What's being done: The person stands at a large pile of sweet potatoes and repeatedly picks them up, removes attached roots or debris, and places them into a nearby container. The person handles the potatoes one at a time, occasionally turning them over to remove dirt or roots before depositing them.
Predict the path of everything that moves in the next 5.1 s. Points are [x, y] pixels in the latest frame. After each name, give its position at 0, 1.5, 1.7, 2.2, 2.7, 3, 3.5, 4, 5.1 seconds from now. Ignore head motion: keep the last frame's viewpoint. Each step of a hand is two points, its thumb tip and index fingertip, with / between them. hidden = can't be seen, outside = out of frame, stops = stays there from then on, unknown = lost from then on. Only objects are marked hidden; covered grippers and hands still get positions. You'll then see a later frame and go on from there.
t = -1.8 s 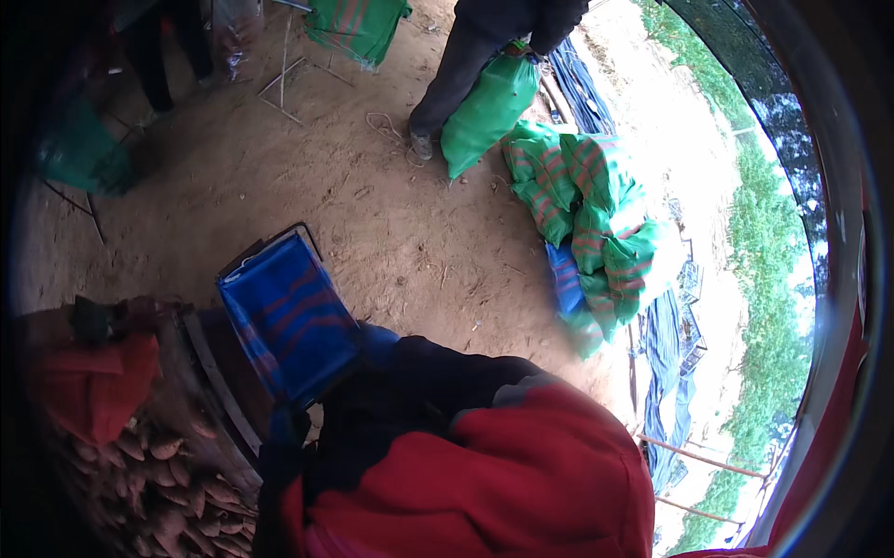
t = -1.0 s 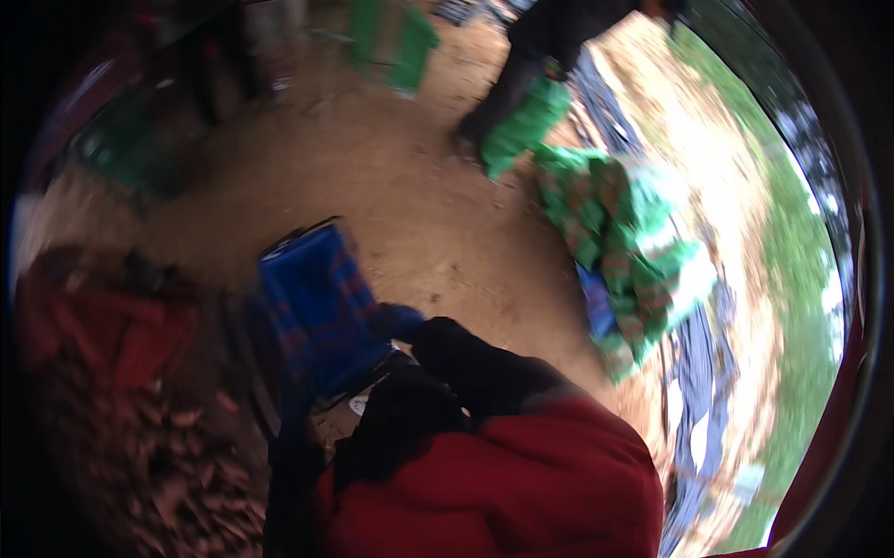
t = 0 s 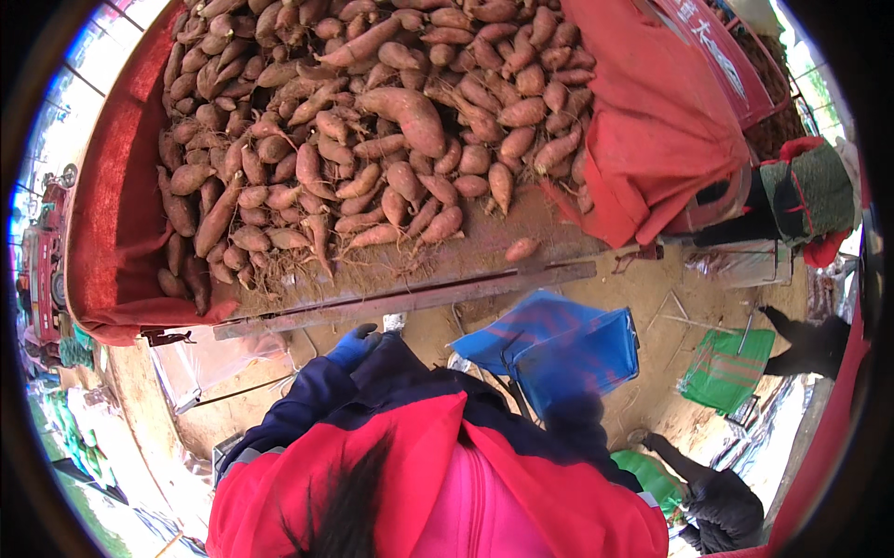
blue woven bag on metal stand: [559, 352] [585, 257] stops
tapered sweet potato: [500, 186] [500, 186] [500, 186] [430, 234] [403, 204] [450, 219] [464, 235] [434, 223] hidden
round sweet potato: [474, 159] [474, 159] [474, 159] [474, 159] [497, 165] [542, 220] hidden hidden hidden
oval reddish sweet potato: [517, 142] [517, 142] [517, 142] [517, 142] [517, 142] [517, 142] [517, 142] [527, 173] [572, 343]
left hand: [378, 336]/[374, 325] [440, 314]/[445, 302] [400, 300]/[405, 289] [393, 216]/[422, 222] [385, 194]/[420, 200] [446, 198]/[469, 207] [455, 206]/[476, 213] [418, 194]/[449, 196] [544, 268]/[545, 237]
right hand: [519, 359]/[530, 340] [581, 334]/[587, 329] [504, 239]/[513, 220] [462, 196]/[478, 175] [521, 162]/[510, 151] [566, 215]/[551, 202] [585, 341]/[595, 333] [521, 176]/[550, 164] [579, 355]/[596, 349]

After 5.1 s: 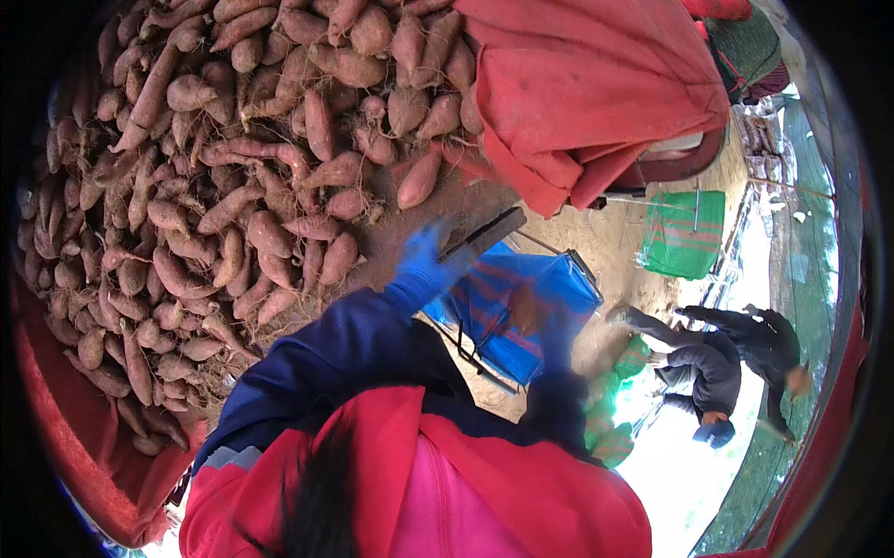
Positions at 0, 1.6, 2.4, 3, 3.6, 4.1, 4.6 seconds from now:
oval reddish sweet potato: [419, 179] [373, 194] [535, 320] hidden hidden hidden hidden
plump sweet potato with cut tip: [335, 172] [335, 172] [335, 172] [244, 156] [267, 245] [288, 259] [528, 286]
pointed sweet potato: hidden [340, 176] [340, 176] [323, 175] [320, 237] [318, 243] hidden
left hand: [468, 255]/[456, 216] [326, 232]/[363, 217] [511, 312]/[510, 277] [261, 169]/[245, 140] [220, 241]/[272, 207] [246, 254]/[292, 226] [521, 302]/[520, 268]
right hand: [536, 308]/[551, 293] [370, 205]/[382, 155] [560, 310]/[565, 299] [330, 186]/[339, 154] [347, 157]/[316, 159] [333, 166]/[319, 138] [538, 280]/[534, 262]

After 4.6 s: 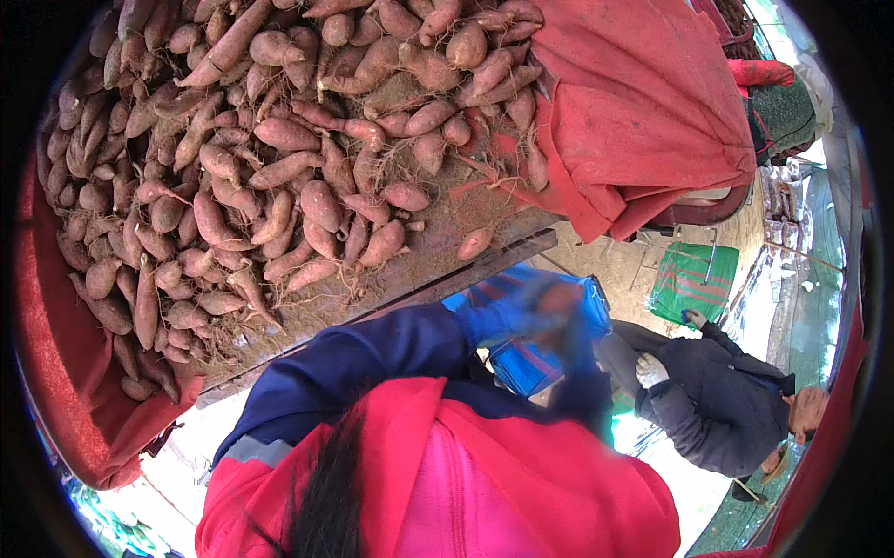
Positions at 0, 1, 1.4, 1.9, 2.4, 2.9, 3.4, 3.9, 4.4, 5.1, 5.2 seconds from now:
small oblong sweet potato: [429, 151] [442, 176] [352, 230] [349, 260] [398, 243] hidden hidden hidden hidden hidden hidden
stubby sweet potato: [321, 205] [309, 182] [313, 230] [315, 254] [367, 230] hidden hidden hidden hidden hidden hidden
long thick sweet potato: hidden hidden hidden hidden [473, 184] [593, 311] [457, 213] [275, 241] [227, 332] hidden hidden
left hand: [550, 312]/[552, 282] [314, 181]/[322, 168] [274, 212]/[316, 198] [281, 234]/[319, 226] [336, 202]/[374, 205] [554, 284]/[559, 286] [401, 179]/[467, 167] [236, 253]/[267, 211] [201, 339]/[210, 298] [286, 344]/[297, 325] [282, 342]/[292, 322]
right hand: [561, 298]/[559, 282] [465, 170]/[440, 160] [424, 186]/[419, 163] [485, 114]/[503, 87] [483, 198]/[453, 181] [570, 330]/[593, 305] [475, 293]/[465, 287] [328, 299]/[321, 232] [250, 344]/[245, 313] [519, 304]/[536, 287] [488, 283]/[500, 260]

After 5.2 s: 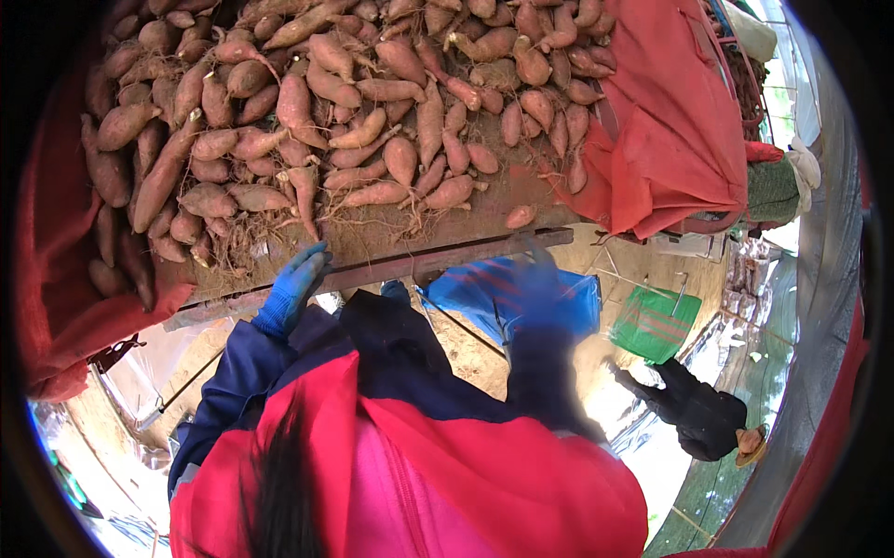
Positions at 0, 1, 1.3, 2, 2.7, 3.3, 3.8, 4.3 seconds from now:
long sweet potato with pale tip: [430, 123] [427, 111] [443, 121] [325, 211] [217, 289] [210, 374] [265, 451] hidden
left hand: [315, 259]/[325, 246] [375, 246]/[380, 236] [357, 246]/[362, 234] [296, 234]/[333, 166] [254, 285]/[253, 244] [198, 352]/[226, 307] [243, 458]/[250, 447] [268, 456]/[265, 450]
right hand: [516, 258]/[530, 240] [411, 141]/[435, 103] [444, 116]/[441, 107] [384, 258]/[373, 252] [248, 222]/[236, 209] [207, 191]/[194, 181] [305, 292]/[295, 282] [324, 235]/[315, 227]

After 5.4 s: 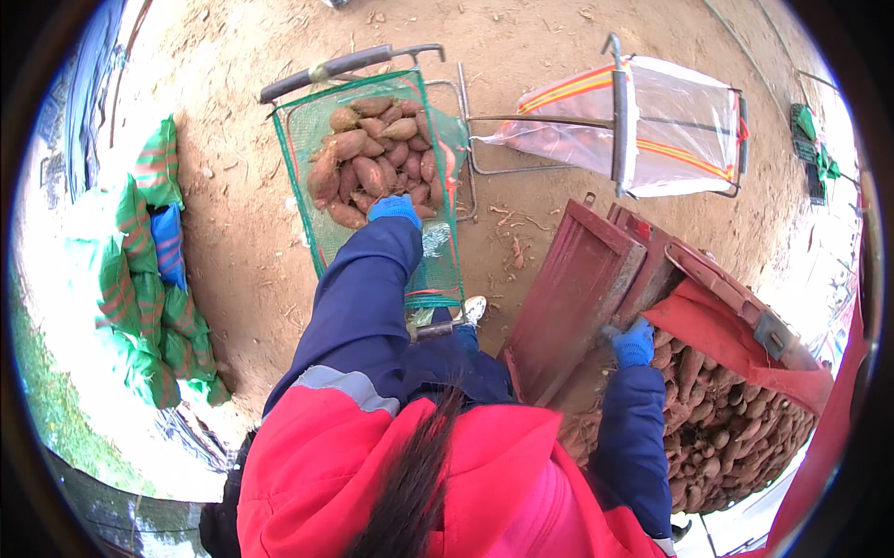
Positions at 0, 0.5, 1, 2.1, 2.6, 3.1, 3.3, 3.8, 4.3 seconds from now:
long sweet potato with pale tip: hidden hidden [406, 176] [639, 65] hidden hidden hidden hidden hidden
curved pink sweet potato: [640, 426] [640, 426] [640, 426] [640, 426] [640, 426] [640, 426] [637, 430] [636, 429] [582, 441]
small round sweet potato: hidden hidden hidden hidden hidden hidden hidden [571, 503] [534, 485]
left hand: [416, 213]/[406, 205] [464, 177]/[436, 176] [384, 171]/[405, 149] [631, 18]/[613, 25] [586, 348]/[578, 341] [602, 409]/[593, 396] [626, 422]/[618, 414] [651, 415]/[646, 421] [600, 434]/[583, 433]
right hand: [608, 329]/[644, 311] [612, 330]/[651, 315] [605, 321]/[646, 308] [607, 287]/[606, 285] [610, 434]/[616, 428] [633, 438]/[637, 421] [619, 443]/[623, 426] [562, 410]/[566, 401] [526, 459]/[528, 465]

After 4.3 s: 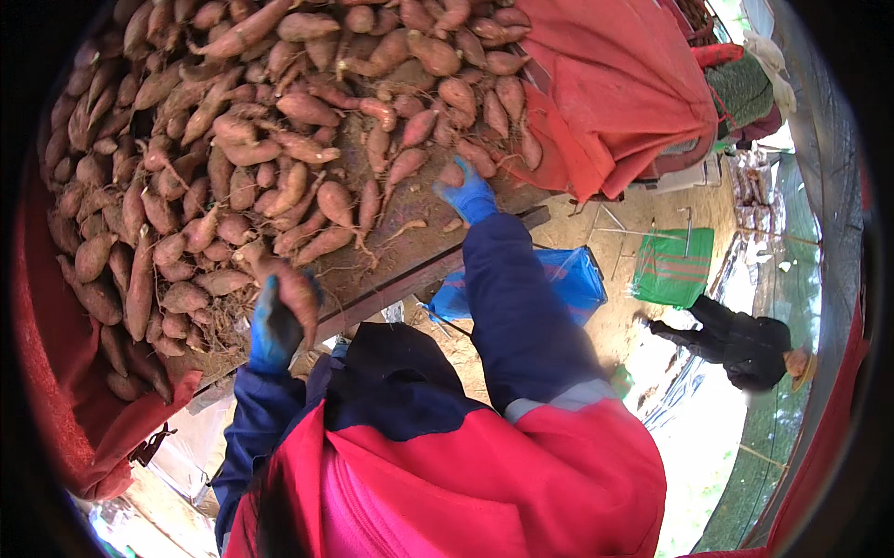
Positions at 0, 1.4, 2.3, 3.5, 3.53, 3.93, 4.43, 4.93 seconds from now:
curved pink sweet potato: [289, 286] [257, 233] [253, 280] [249, 226] [261, 214] [547, 276] hidden hidden
large pointed sweet potato: [152, 12] [152, 12] [152, 12] [216, 117] [236, 124] [577, 287] hidden hidden
oval pink sweet potato: [476, 156] [476, 156] [476, 156] [476, 156] [476, 156] [476, 156] [465, 150] [356, 265]
slender pink sweet potato: hidden hidden hidden hidden hidden [405, 166] [405, 166] [363, 195]
left hand: [261, 282]/[291, 267] [250, 234]/[265, 210] [237, 287]/[259, 265] [227, 234]/[245, 220] [244, 226]/[259, 211] [525, 296]/[527, 260] [395, 283]/[398, 270] [346, 263]/[360, 253]
right hand: [432, 193]/[452, 160] [298, 256]/[296, 272] [386, 169]/[378, 137] [257, 189]/[254, 157] [277, 198]/[271, 167] [556, 302]/[558, 291] [465, 164]/[477, 148] [354, 161]/[375, 157]

